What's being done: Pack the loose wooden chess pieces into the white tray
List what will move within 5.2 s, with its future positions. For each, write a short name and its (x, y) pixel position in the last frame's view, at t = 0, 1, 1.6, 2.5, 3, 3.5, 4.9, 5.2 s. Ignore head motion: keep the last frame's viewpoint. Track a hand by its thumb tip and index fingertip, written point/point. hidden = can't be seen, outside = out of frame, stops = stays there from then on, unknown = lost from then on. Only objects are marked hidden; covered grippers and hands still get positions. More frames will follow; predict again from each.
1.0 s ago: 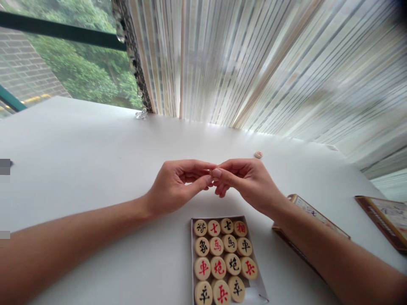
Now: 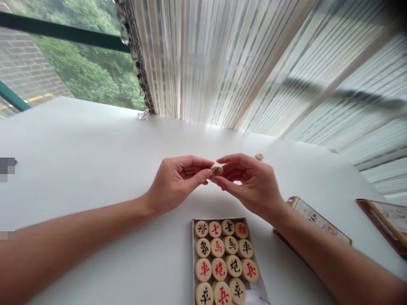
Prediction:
round wooden chess piece with black character: (217, 170) (215, 170) (214, 175) (216, 175) (217, 171) (216, 170) (217, 178) (217, 179)
left hand: (216, 174)/(217, 166) (217, 173)/(214, 163) (216, 174)/(218, 165) (217, 176)/(218, 169) (218, 177)/(220, 170) (219, 174)/(220, 170) (222, 188)/(220, 177) (222, 187)/(219, 176)
right hand: (209, 184)/(216, 166) (212, 182)/(213, 165) (211, 185)/(210, 171) (210, 184)/(212, 172) (213, 184)/(217, 168) (220, 169)/(216, 167) (214, 184)/(215, 177) (216, 182)/(214, 174)

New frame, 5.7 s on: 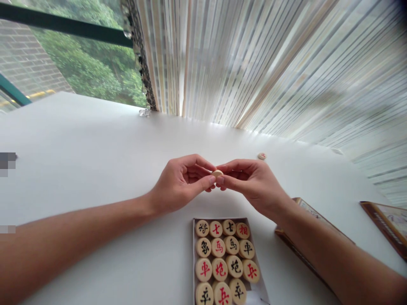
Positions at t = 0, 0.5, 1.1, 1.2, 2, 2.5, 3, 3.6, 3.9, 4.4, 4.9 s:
round wooden chess piece with black character: (218, 175) (216, 172) (215, 173) (216, 173) (219, 189) (236, 193) (254, 287) (241, 291) stops
left hand: (224, 183)/(216, 174) (222, 182)/(214, 170) (217, 172)/(214, 163) (217, 172)/(214, 163) (224, 192)/(219, 164) (206, 159)/(207, 157) (206, 160)/(207, 155) stops
right hand: (215, 187)/(216, 172) (216, 186)/(214, 168) (219, 178)/(215, 175) (219, 179)/(215, 172) (222, 197)/(219, 195) (240, 204)/(240, 198) (264, 303)/(255, 289) outside/(241, 295) outside outside (286, 280)/outside

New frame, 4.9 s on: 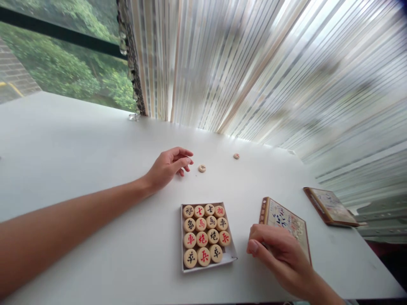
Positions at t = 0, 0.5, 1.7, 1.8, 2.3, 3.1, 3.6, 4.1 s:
left hand: (192, 161)/(192, 157) (193, 165)/(193, 161) (196, 168)/(196, 165) (198, 170)/(198, 167) (199, 172)/(200, 168) stops
right hand: (247, 240)/(258, 260) (240, 192)/(243, 204) (199, 174)/(201, 171) stops

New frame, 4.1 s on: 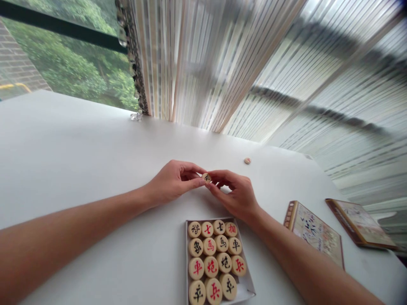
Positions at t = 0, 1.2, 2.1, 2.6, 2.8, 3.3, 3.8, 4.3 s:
right hand: (207, 184)/(207, 177) (206, 185)/(207, 178) (205, 188)/(207, 179) (206, 187)/(209, 179) (206, 186)/(211, 180) (211, 178)/(210, 172) (208, 183)/(206, 174) (208, 181)/(207, 187)

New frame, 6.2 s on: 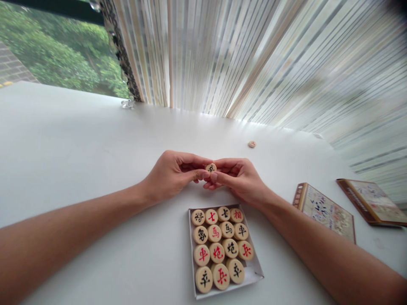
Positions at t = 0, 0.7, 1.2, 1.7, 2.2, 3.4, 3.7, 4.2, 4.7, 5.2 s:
right hand: (210, 175)/(203, 169) (207, 173)/(210, 174) (209, 168)/(205, 169) (213, 166)/(206, 160) (205, 173)/(204, 171) (209, 167)/(203, 175) (211, 168)/(199, 165) (205, 174)/(200, 168) (206, 175)/(212, 161) (207, 170)/(207, 163)

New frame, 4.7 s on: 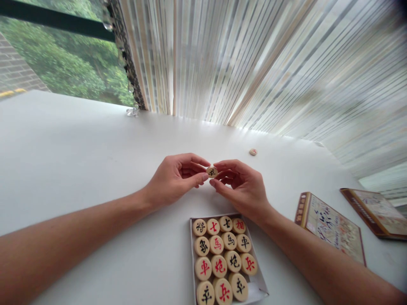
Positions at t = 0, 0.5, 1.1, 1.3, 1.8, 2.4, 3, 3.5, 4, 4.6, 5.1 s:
round wooden chess piece with black character: (212, 172) (212, 172) (213, 179) (213, 181) (213, 178) (213, 181) (214, 180) (213, 178) (212, 183) (243, 210) (264, 286)
left hand: (213, 177)/(211, 168) (214, 178)/(215, 170) (217, 187)/(219, 176) (216, 188)/(222, 180) (215, 187)/(218, 175) (215, 189)/(220, 181) (215, 188)/(218, 177) (217, 186)/(219, 175) (209, 184)/(212, 183) (206, 188)/(218, 189) (206, 187)/(217, 190)
right hand: (209, 183)/(214, 169) (210, 179)/(209, 171) (205, 188)/(210, 185) (206, 185)/(212, 188) (209, 189)/(212, 186) (208, 183)/(214, 190) (210, 194)/(212, 185) (211, 180)/(211, 186) (212, 188)/(207, 178) (240, 223)/(240, 212) (269, 301)/(262, 286)

